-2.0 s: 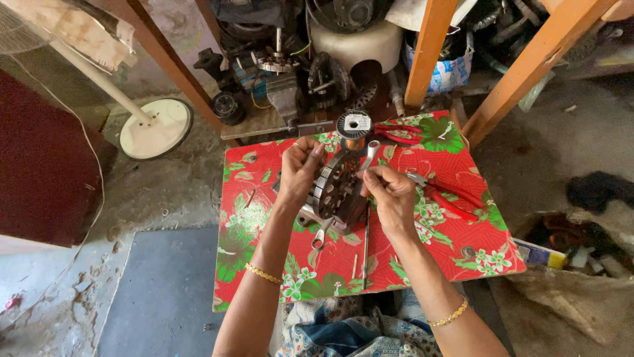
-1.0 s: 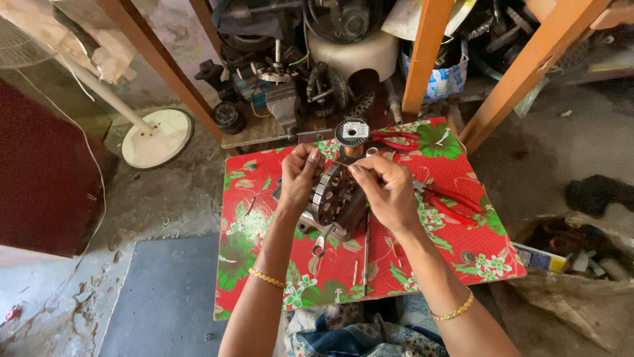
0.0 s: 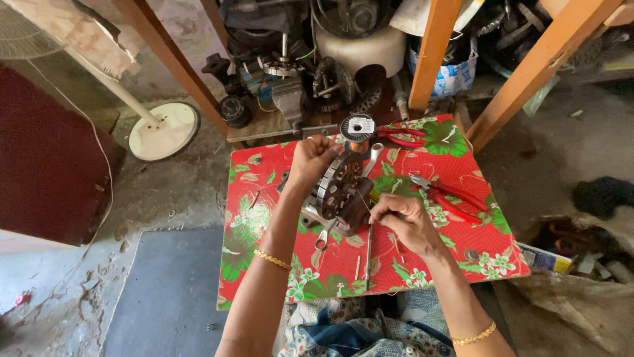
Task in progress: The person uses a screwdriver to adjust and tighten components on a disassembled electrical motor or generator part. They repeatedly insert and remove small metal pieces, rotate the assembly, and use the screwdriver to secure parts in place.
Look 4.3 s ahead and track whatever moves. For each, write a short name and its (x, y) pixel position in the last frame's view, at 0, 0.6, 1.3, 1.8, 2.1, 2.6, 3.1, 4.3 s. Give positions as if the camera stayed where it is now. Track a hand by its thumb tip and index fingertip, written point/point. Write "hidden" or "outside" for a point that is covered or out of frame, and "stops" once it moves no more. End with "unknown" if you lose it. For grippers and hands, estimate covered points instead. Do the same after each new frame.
thin copper wire: (363, 198) (358, 179) (358, 183) (349, 217) (363, 201) (360, 191) (348, 174) (332, 176)
left hand: (339, 146)/(337, 149) (345, 147)/(335, 149) (344, 146)/(336, 147) (344, 141)/(339, 140) (319, 172)/(321, 140) (357, 201)/(359, 188) (334, 170)/(333, 169) (311, 152)/(312, 158)
right hand: (380, 216)/(376, 220) (372, 193)/(369, 193) (362, 194)/(366, 210) (356, 224)/(361, 216) (365, 205)/(363, 198) (364, 195)/(362, 191) (362, 177)/(362, 171) (342, 187)/(342, 181)

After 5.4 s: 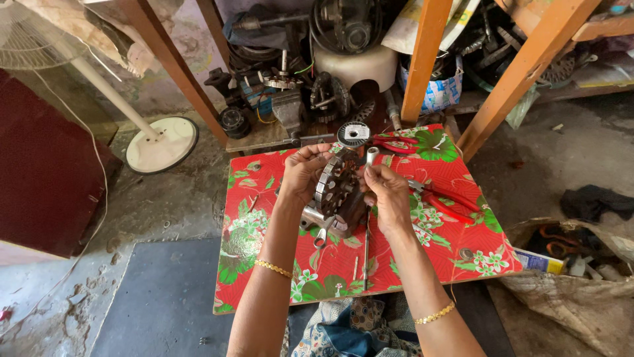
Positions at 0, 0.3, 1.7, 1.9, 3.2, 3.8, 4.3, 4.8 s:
thin copper wire: (357, 168) (356, 176) (333, 165) (334, 168) (354, 155) (345, 185) (352, 180) (352, 181)
left hand: (327, 157)/(326, 147) (327, 157)/(323, 147) (325, 143)/(322, 149) (326, 144)/(323, 148) (325, 161)/(323, 158) (331, 163)/(314, 156) (346, 166)/(328, 167) (348, 164)/(329, 161)
right hand: (368, 172)/(364, 177) (362, 179)/(359, 186) (349, 171)/(342, 173) (349, 172)/(342, 175) (358, 146)/(359, 158) (352, 187)/(350, 183) stops

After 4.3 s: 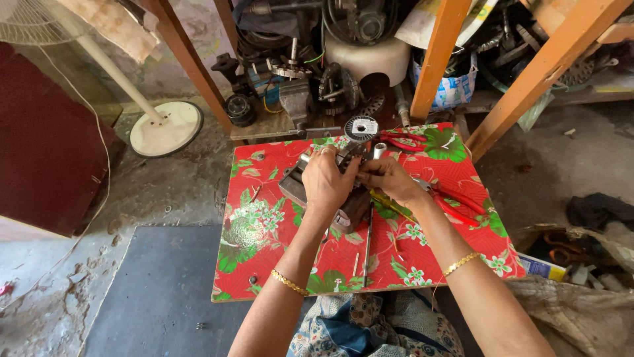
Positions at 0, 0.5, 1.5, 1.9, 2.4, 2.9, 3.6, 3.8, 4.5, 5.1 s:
thin copper wire: (361, 174) (360, 175) (376, 151) (363, 162) (365, 155) (374, 178) (366, 162) (352, 162) (348, 158) (342, 159)
left hand: (357, 159)/(337, 159) (359, 158)/(338, 153) (360, 156)/(337, 149) (357, 155)/(336, 148) (357, 154)/(335, 146) (359, 170)/(358, 147) (356, 167)/(352, 167) (352, 156)/(351, 156) (342, 127)/(341, 143) (325, 126)/(328, 140)
right hand: (361, 178)/(355, 179) (362, 180)/(357, 182) (397, 158)/(396, 145) (361, 170)/(365, 157) (370, 165)/(367, 157) (376, 184)/(376, 185) (371, 162)/(370, 159) (353, 174)/(352, 163) (355, 168)/(356, 167) (358, 166)/(353, 162)

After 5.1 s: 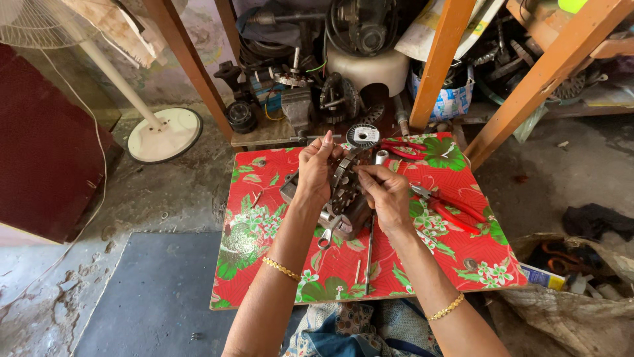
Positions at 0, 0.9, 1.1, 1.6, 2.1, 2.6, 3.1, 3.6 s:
thin copper wire: (345, 167) (371, 176) (375, 178) (377, 200) (378, 212) stops
round metal motor stator: (347, 182) (347, 182) (347, 182) (347, 182) (356, 168) (354, 169) stops
left hand: (328, 134)/(331, 148) (343, 138)/(341, 150) (346, 146)/(346, 146) (342, 137)/(343, 143) (365, 159)/(357, 144) (362, 163)/(350, 151) (360, 166)/(346, 164) (365, 165)/(348, 156)
right hand: (361, 173)/(356, 170) (399, 152)/(391, 159) (394, 155)/(390, 162) (392, 177)/(390, 184) (395, 195)/(391, 196) stops

